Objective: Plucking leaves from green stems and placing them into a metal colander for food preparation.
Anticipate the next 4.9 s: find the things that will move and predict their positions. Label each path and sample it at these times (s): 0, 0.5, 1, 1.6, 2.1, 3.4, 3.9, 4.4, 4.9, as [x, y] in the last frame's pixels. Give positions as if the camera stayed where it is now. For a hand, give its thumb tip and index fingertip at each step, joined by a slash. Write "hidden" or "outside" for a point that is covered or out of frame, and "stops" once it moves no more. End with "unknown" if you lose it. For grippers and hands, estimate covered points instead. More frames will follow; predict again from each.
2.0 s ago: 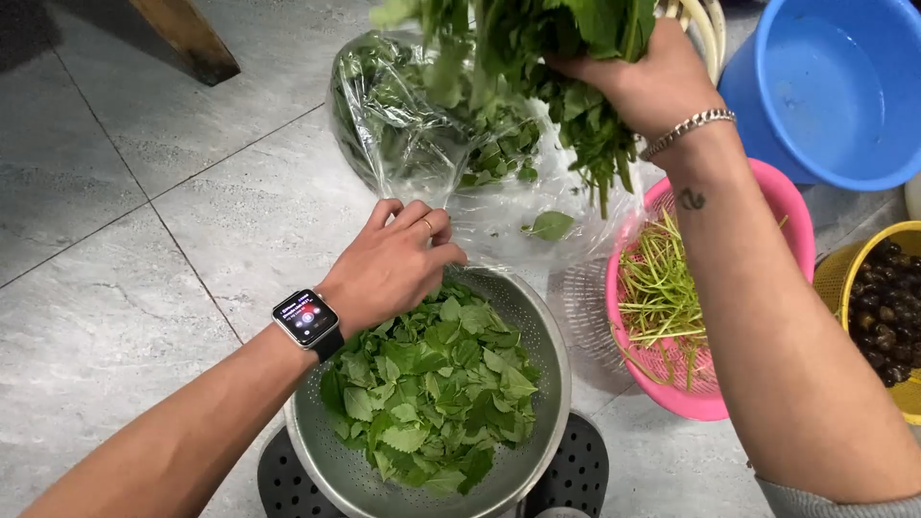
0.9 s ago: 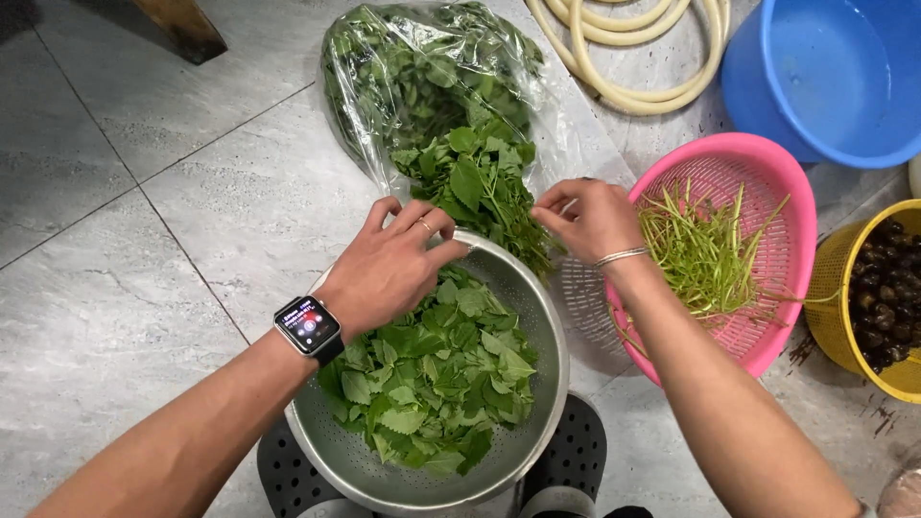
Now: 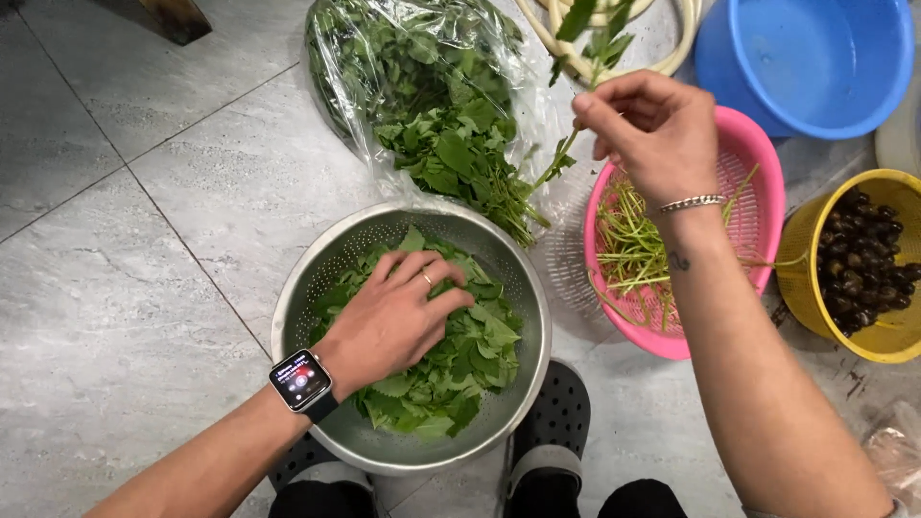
leafy green herb stem: [578, 121] [583, 238] [545, 320] [508, 334] [490, 338] [520, 334] [531, 339] [512, 347] [505, 351]
left hand: [437, 323]/[463, 297] [467, 308]/[469, 287] [513, 351]/[501, 300] [491, 360]/[481, 348] [477, 354]/[463, 350] [482, 350]/[477, 339] [465, 334]/[470, 332] [490, 352]/[478, 328] [485, 354]/[476, 340]
right hand: [577, 110]/[588, 101] [578, 270]/[586, 250] [553, 365]/[557, 350] [529, 377]/[533, 362] [517, 379]/[520, 366] [536, 370]/[541, 360] [539, 364]/[541, 357] [531, 376]/[530, 377] [523, 377]/[522, 379]

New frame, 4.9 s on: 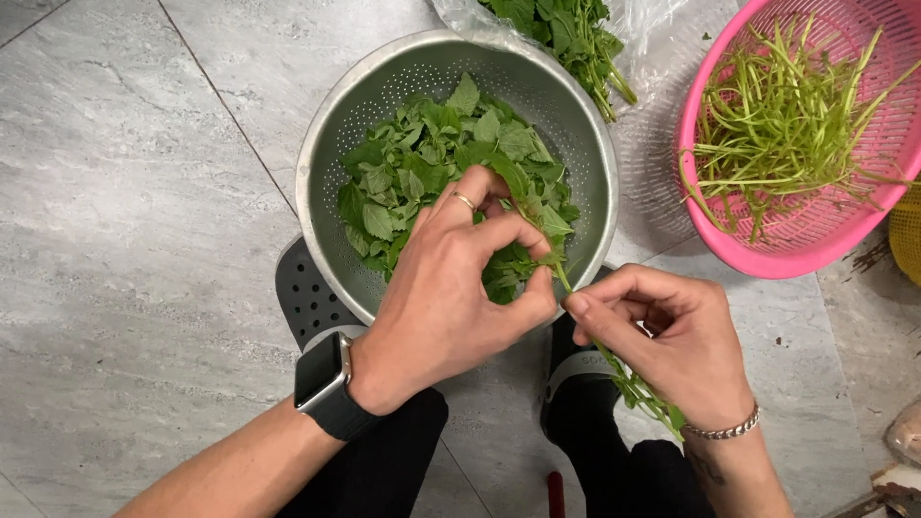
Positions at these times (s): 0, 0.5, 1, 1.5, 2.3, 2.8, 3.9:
leafy green herb stem: [566, 283] [595, 266] [595, 266] [604, 265] [646, 236] [626, 237] [667, 168]
left hand: [545, 285]/[535, 268] [495, 267]/[519, 231] [531, 263]/[530, 251] [512, 239]/[521, 241] [572, 354]/[564, 336] [595, 370]/[591, 323] [560, 290]/[571, 258]
right hand: [578, 314]/[576, 315] [605, 290]/[604, 292] [603, 290]/[603, 293] [610, 282]/[611, 283] [650, 256]/[645, 247] [635, 261]/[631, 252] [597, 311]/[599, 302]

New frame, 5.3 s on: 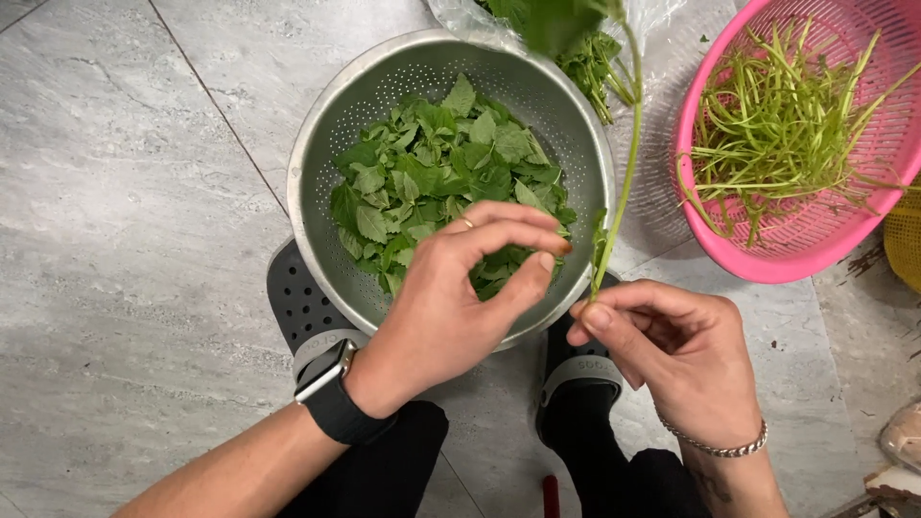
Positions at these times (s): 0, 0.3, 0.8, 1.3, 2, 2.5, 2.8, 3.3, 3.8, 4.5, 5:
leafy green herb stem: [633, 151] [603, 161] [637, 147] [659, 145] [652, 149] [538, 185] [513, 213] [582, 291] [617, 296] [612, 300] [610, 301]
left hand: [548, 272]/[562, 255] [578, 295]/[578, 284] [551, 270]/[548, 262] [547, 286]/[553, 269] [489, 208]/[500, 182] [542, 250]/[549, 223] [564, 304]/[560, 302] [574, 364]/[571, 352] [577, 321]/[549, 284] [550, 279]/[550, 260] [532, 269]/[539, 262]
right hand: [596, 320]/[585, 310] [583, 332]/[574, 326] [605, 315]/[596, 304] [617, 302]/[606, 295] [607, 307]/[599, 297] [556, 339]/[552, 329] [594, 313]/[595, 259] [589, 318]/[588, 288] [639, 292]/[630, 274] [626, 300]/[611, 286] [608, 306]/[609, 296]

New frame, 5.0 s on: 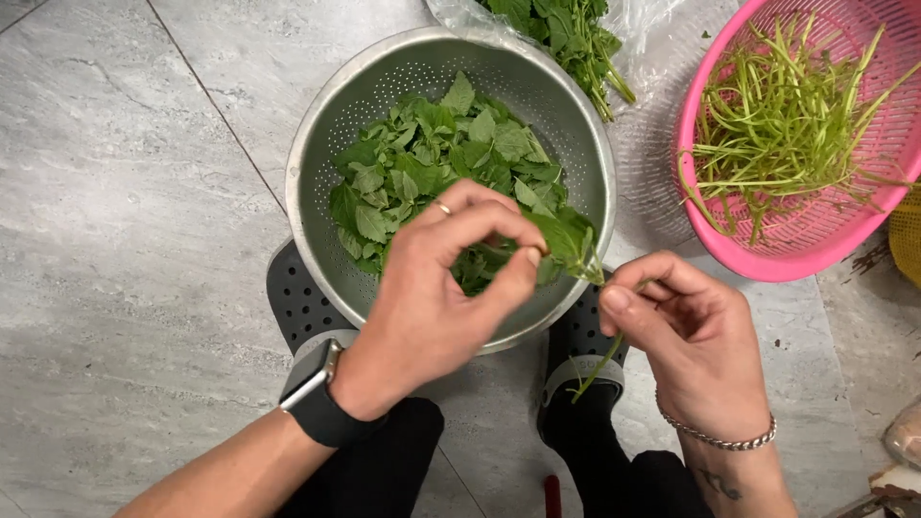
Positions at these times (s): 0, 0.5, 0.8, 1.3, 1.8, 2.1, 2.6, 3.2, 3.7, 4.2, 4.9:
leafy green herb stem: [612, 299] [592, 300] [586, 301] [581, 294] [582, 291] [581, 292] [586, 290] [592, 294] [583, 294] [584, 288] [574, 298]
left hand: [532, 267]/[539, 261] [545, 271]/[567, 242] [546, 275]/[555, 269] [546, 278]/[555, 264] [547, 311]/[547, 289] [548, 311]/[547, 298] [554, 305]/[558, 293] [569, 309]/[573, 300] [556, 303]/[558, 292] [546, 277]/[551, 256] [550, 304]/[553, 291]
right hand: [609, 304]/[610, 294] [586, 321]/[586, 303] [584, 323]/[586, 307] [583, 311]/[586, 298] [587, 311]/[589, 294] [586, 313]/[588, 297] [596, 305]/[594, 290] [602, 306]/[595, 294] [592, 309]/[590, 298] [593, 303]/[592, 292] [580, 314]/[582, 305]

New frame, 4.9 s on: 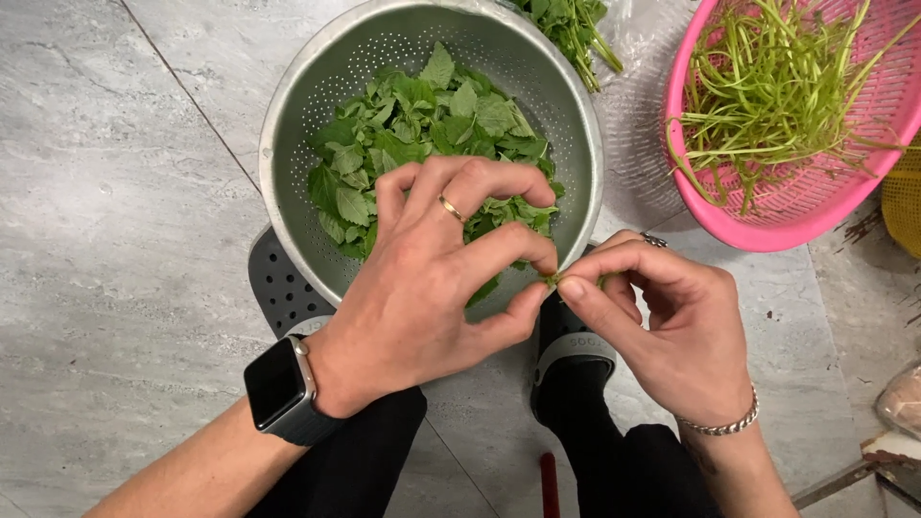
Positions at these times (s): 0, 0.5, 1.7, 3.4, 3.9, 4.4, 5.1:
leafy green herb stem: [561, 281] [559, 283] [613, 263] hidden hidden hidden hidden
small green stem scrap: hidden hidden hidden hidden [585, 56] [655, 72] [806, 26]
left hand: [536, 288]/[538, 275] [535, 287]/[533, 281] [490, 230]/[480, 228] unknown
right hand: [569, 296]/[570, 287] [565, 299]/[566, 293] [610, 272]/[614, 250] [574, 74]/[569, 78] [588, 60]/[588, 59] [682, 66]/[684, 54] [743, 60]/[750, 65]

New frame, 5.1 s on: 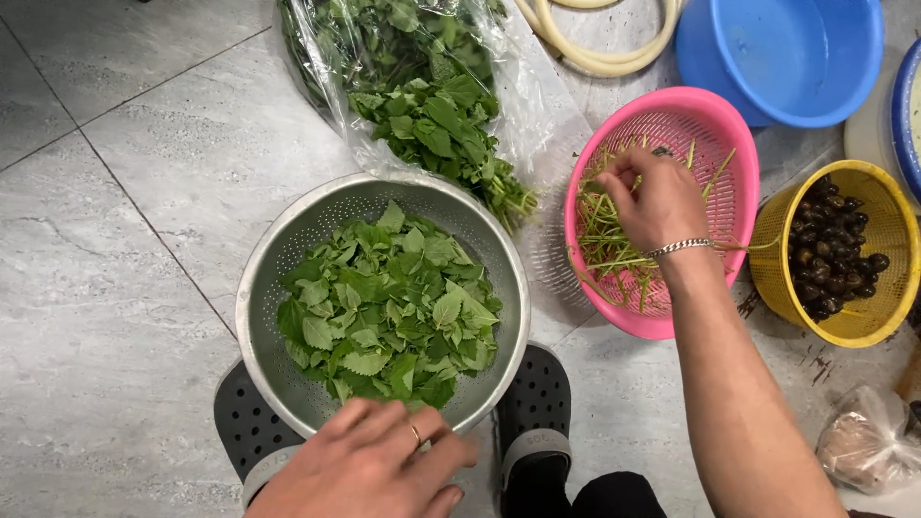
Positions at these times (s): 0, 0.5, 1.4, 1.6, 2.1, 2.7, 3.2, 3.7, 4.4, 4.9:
leafy green herb stem: hidden hidden [484, 154] [495, 130] [556, 91] [543, 45] [540, 27] [424, 237] [492, 247] [511, 259]
left hand: [453, 489]/[462, 454] [438, 501]/[447, 452] [438, 498]/[440, 454] [442, 494]/[442, 450] [427, 468]/[444, 454] [429, 467]/[444, 449] [434, 480]/[443, 454] [489, 346]/[486, 301] [494, 368]/[499, 352] [471, 330]/[466, 327]
right hand: [602, 182]/[608, 185] [543, 167]/[549, 130] [541, 183]/[539, 179] [571, 133]/[572, 130] [710, 26]/[720, 28] [674, 45]/[691, 49] [699, 43]/[716, 46] [555, 335]/[549, 321] [503, 330]/[482, 320] [504, 346]/[499, 332]

